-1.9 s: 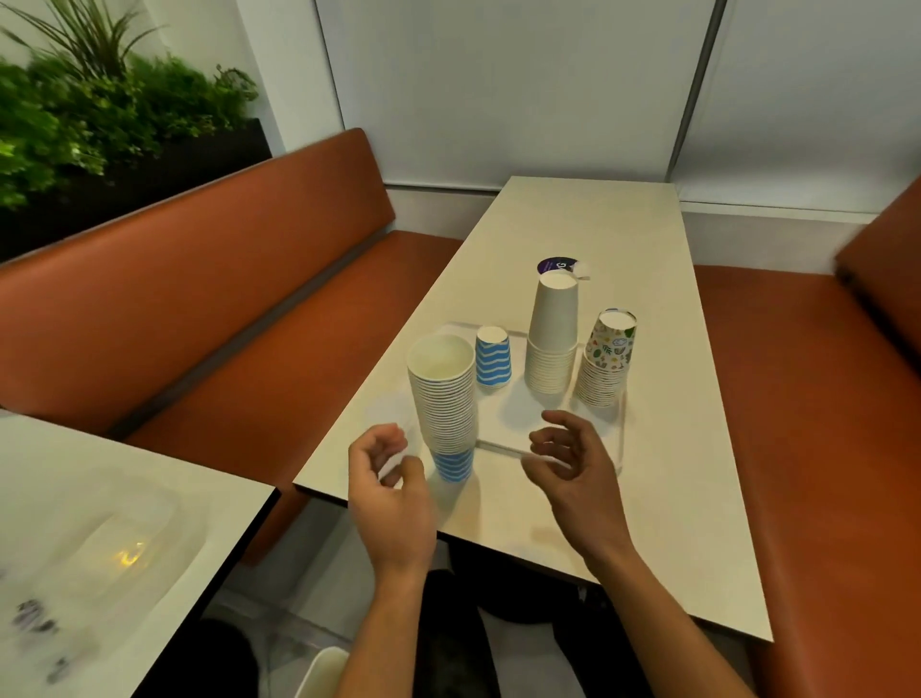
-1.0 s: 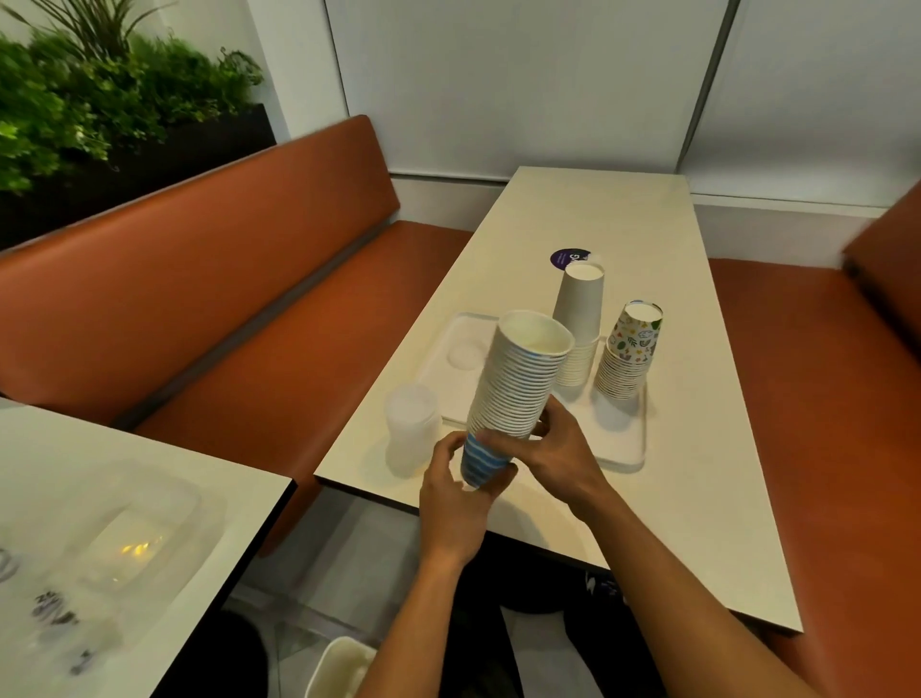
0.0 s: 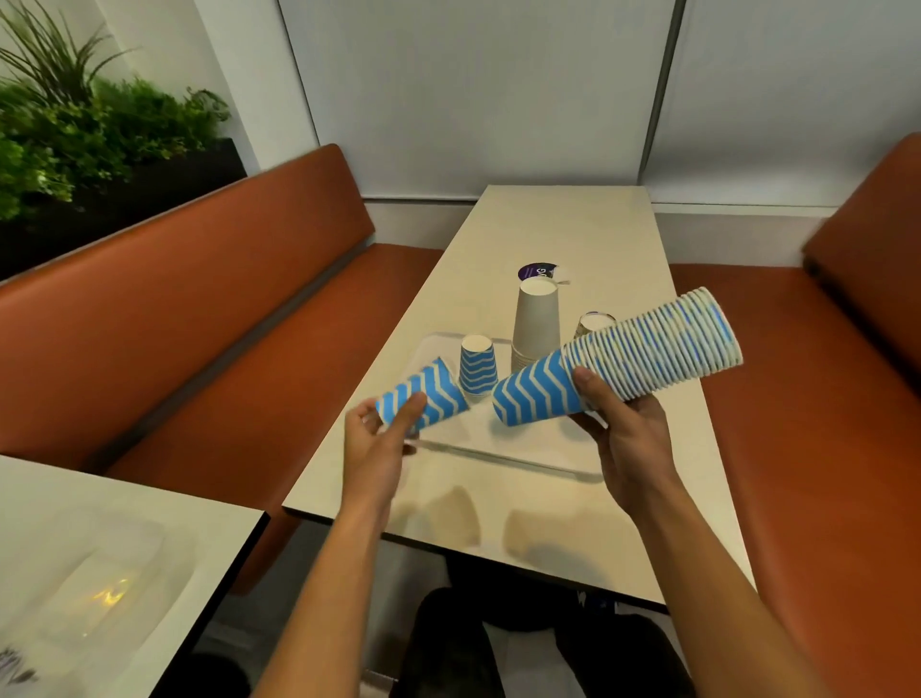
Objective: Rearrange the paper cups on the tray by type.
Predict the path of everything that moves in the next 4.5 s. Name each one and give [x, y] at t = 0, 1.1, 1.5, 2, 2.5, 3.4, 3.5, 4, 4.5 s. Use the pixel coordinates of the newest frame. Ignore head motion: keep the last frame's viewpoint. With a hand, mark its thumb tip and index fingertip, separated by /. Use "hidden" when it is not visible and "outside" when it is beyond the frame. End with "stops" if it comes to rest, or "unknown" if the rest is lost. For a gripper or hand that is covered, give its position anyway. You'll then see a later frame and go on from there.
tall stack of blue wavy paper cups: [622, 363] [603, 401] [592, 387] [584, 385] [612, 373] [620, 390] [617, 391] [608, 393] [583, 390]
blue wavy paper cup: [424, 397] [486, 350] [486, 350] [486, 350] [486, 350] [486, 350] [486, 350] hidden hidden
blue wavy paper cup: hidden hidden hidden hidden [502, 407] [469, 318] [478, 323] [482, 349] [482, 349]
left hand: [418, 398]/[391, 400] [493, 312]/[477, 303] [555, 422]/[538, 377] [542, 404]/[528, 378] [501, 394]/[498, 396] [482, 317]/[454, 298] [492, 324]/[467, 298] [474, 301]/[454, 299] [510, 411]/[496, 389]
right hand: [579, 381]/[588, 351] [574, 416]/[582, 400] [560, 408]/[560, 393] [556, 403]/[560, 390] [571, 385]/[577, 373] [585, 397]/[603, 384] [585, 400]/[601, 385] [575, 406]/[590, 388] [565, 397]/[570, 381]

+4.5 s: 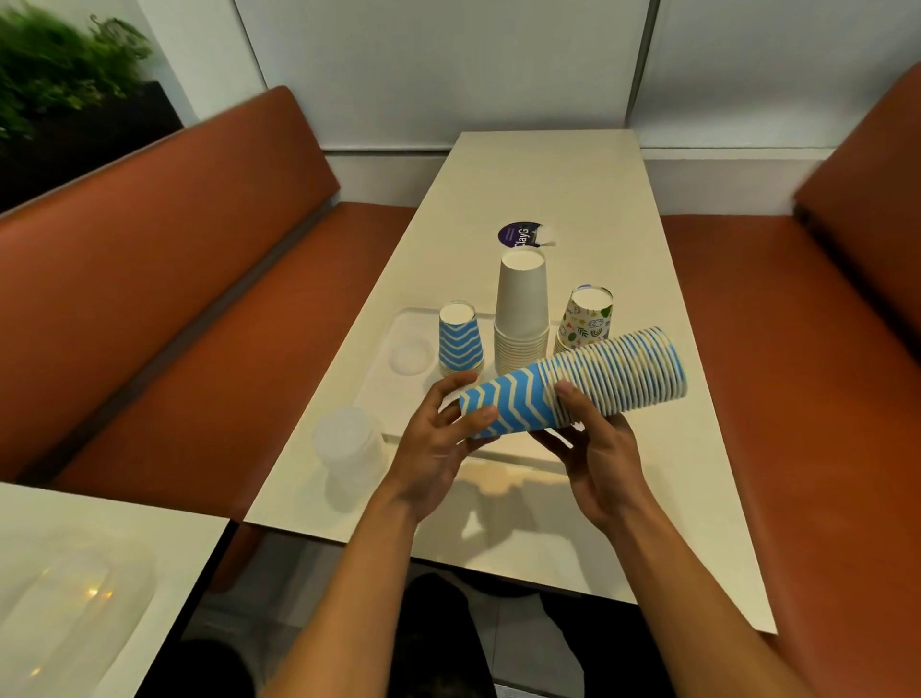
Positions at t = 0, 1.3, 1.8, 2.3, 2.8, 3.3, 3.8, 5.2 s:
tall stack of blue wavy paper cups: [578, 386] [601, 382] [578, 381] [605, 374] [597, 375] [595, 377] [586, 373] [596, 374]
blue wavy paper cup: hidden hidden hidden [470, 384] [441, 288] [463, 332] [463, 332] hidden
left hand: [495, 413]/[478, 383] [481, 300]/[436, 287] [506, 409]/[494, 373] [462, 369]/[457, 379] [456, 289]/[415, 265] [465, 300]/[423, 283] [499, 409]/[484, 362] [489, 310]/[454, 292]
right hand: [558, 396]/[563, 373] [582, 389]/[583, 370] [565, 393]/[574, 364] [576, 380]/[584, 358] [579, 380]/[592, 359] [586, 382]/[593, 364] [580, 370]/[583, 364] [580, 374]/[592, 366]

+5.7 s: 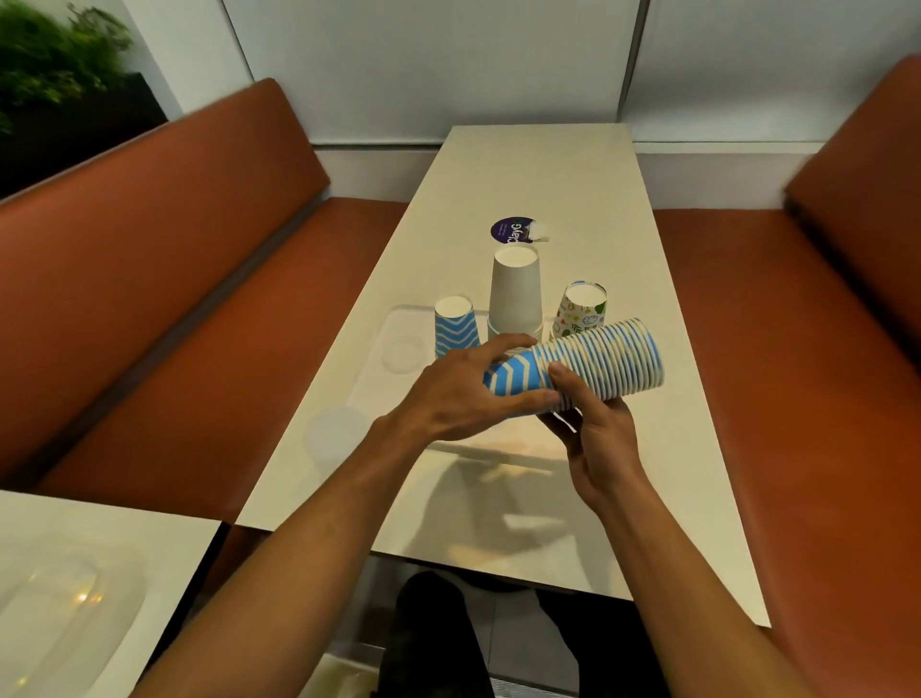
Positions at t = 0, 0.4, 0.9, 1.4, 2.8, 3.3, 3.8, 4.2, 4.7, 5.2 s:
tall stack of blue wavy paper cups: [576, 370] [572, 368] [619, 366] [618, 368] [584, 378] [558, 381] [529, 392] [545, 403] [560, 393] [561, 390]
blue wavy paper cup: hidden hidden [406, 312] [459, 308] [450, 307] [450, 307] [450, 307] [450, 307] [450, 307] hidden
blue wavy paper cup: hidden hidden hidden hidden hidden hidden hidden [463, 344] [405, 268] [457, 295]
left hand: [552, 392]/[532, 340] [542, 391]/[522, 352] [440, 324]/[387, 301] [483, 336]/[445, 290] [468, 296]/[447, 269] [492, 406]/[481, 373] [466, 363]/[450, 337] [447, 322]/[438, 323] [397, 250]/[370, 253] [472, 289]/[439, 269]
right hand: [551, 376]/[559, 364] [545, 378]/[559, 363] [596, 367]/[614, 356] [599, 369]/[615, 357] [570, 392]/[579, 366] [609, 352]/[565, 360] [570, 395]/[552, 384] [553, 410]/[550, 387] [586, 408]/[580, 393] [577, 408]/[581, 392]

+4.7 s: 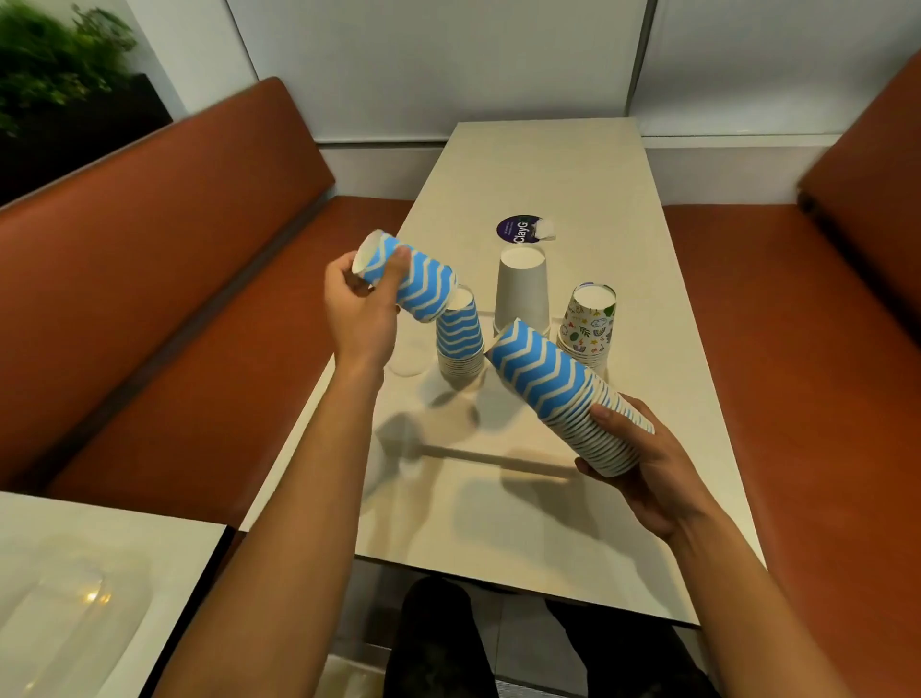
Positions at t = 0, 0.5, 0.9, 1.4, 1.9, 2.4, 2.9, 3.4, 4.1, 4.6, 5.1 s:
tall stack of blue wavy paper cups: [568, 399] [570, 396] [558, 393] [525, 400] [541, 418] [561, 403] [557, 406] [544, 424] [547, 410] [539, 404] [539, 404]
blue wavy paper cup: [407, 275] [462, 300] [462, 303] [462, 303] [462, 303] [462, 303] hidden hidden hidden hidden hidden
blue wavy paper cup: hidden hidden hidden hidden [468, 333] [451, 269] [472, 313] [472, 313] [472, 313] hidden hidden
blue wavy paper cup: hidden hidden hidden hidden hidden hidden hidden [493, 353] [455, 279] [462, 317] [462, 317]
left hand: [401, 253]/[373, 256] [478, 292]/[444, 270] [444, 303]/[440, 305] [502, 368]/[493, 346] [463, 327]/[459, 318] [470, 276]/[433, 260] [473, 309]/[442, 294] [499, 366]/[496, 353] [475, 291]/[435, 265] [488, 349]/[488, 337] [433, 267]/[411, 253]
right hand: [595, 415]/[589, 398] [586, 415]/[591, 397] [585, 410]/[576, 397] [544, 410]/[541, 379] [539, 421]/[538, 388] [577, 399]/[559, 394] [573, 399]/[549, 410] [541, 436]/[541, 408] [552, 425]/[553, 396] [538, 421]/[549, 391] [538, 420]/[550, 388]

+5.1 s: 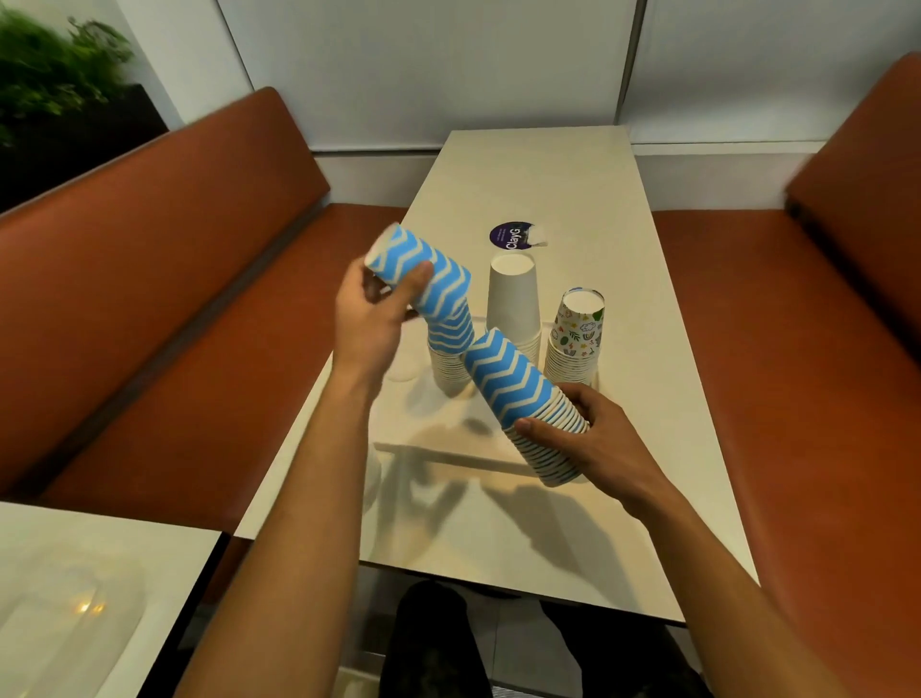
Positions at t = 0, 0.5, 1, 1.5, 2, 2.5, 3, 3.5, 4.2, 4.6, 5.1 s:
tall stack of blue wavy paper cups: [528, 407] [533, 402] [525, 404] [529, 406] [535, 405] [519, 406] [504, 410] [521, 407] [527, 409] [521, 402] [509, 408]
blue wavy paper cup: [419, 272] [450, 297] [448, 322] [448, 322] hidden hidden hidden hidden hidden hidden hidden
blue wavy paper cup: hidden hidden hidden [414, 275] [450, 294] [450, 308] [450, 308] [450, 308] hidden hidden hidden
blue wavy paper cup: hidden hidden hidden hidden hidden hidden hidden [404, 305] [450, 303] stops
left hand: [424, 274]/[403, 260] [471, 296]/[430, 269] [488, 351]/[493, 345] [428, 273]/[398, 262] [472, 291]/[425, 267] [509, 391]/[490, 364] [513, 417]/[498, 381] [448, 336]/[415, 312] [478, 338]/[435, 297] [436, 301]/[385, 283] [525, 420]/[488, 383]
right hand: [527, 423]/[540, 392] [532, 420]/[545, 388] [524, 418]/[535, 389] [527, 421]/[538, 394] [532, 420]/[541, 392] [515, 424]/[529, 392] [505, 439]/[513, 404] [513, 438]/[529, 398] [519, 436]/[532, 401] [512, 429]/[526, 389] [506, 435]/[513, 390]

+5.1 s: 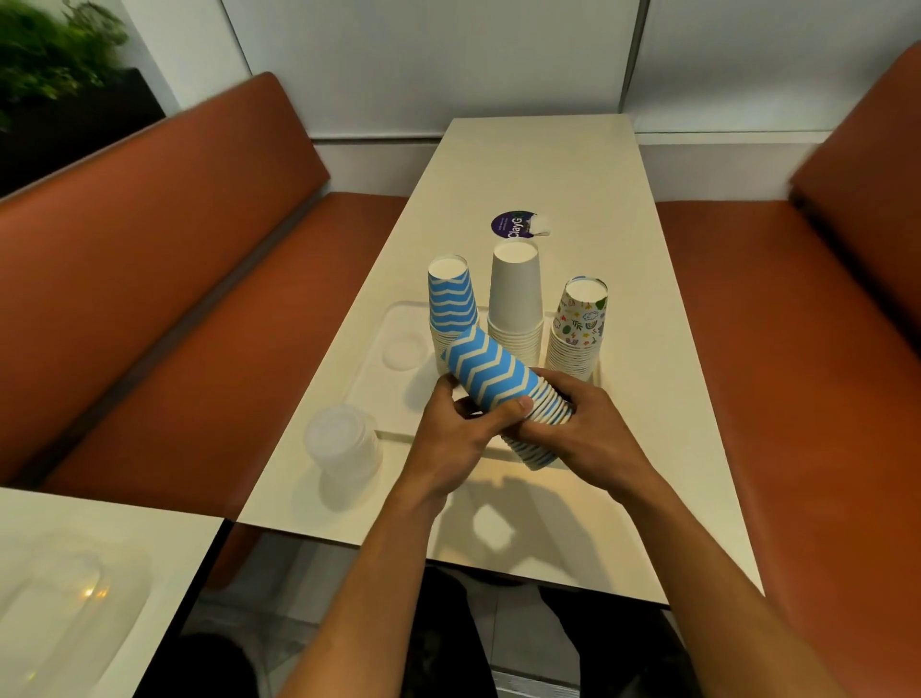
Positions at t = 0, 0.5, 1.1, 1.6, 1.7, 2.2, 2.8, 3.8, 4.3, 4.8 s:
tall stack of blue wavy paper cups: [511, 396] [525, 403] [539, 387] [533, 382] [525, 387] [494, 408] [528, 407] [550, 365] [541, 359] [525, 361]
blue wavy paper cup: hidden [450, 336] [445, 264] [456, 288] [456, 288] [456, 288] [456, 288] hidden hidden hidden
blue wavy paper cup: hidden hidden hidden hidden hidden hidden [466, 386] [453, 271] [453, 280] [453, 280]
left hand: [527, 407]/[490, 371] [482, 361]/[451, 345] [478, 295]/[423, 252] [449, 323]/[460, 324] [475, 362]/[495, 359] [502, 412]/[498, 393] [492, 408]/[485, 381] [473, 286]/[433, 256] [446, 302]/[406, 257] [472, 349]/[477, 304]
right hand: [508, 423]/[516, 378] [507, 421]/[519, 377] [527, 408]/[541, 370] [529, 401]/[553, 366] [519, 405]/[542, 370] [495, 472]/[515, 379] [511, 446]/[521, 388] [538, 412]/[568, 361] [532, 407]/[563, 358] [525, 411]/[551, 361]

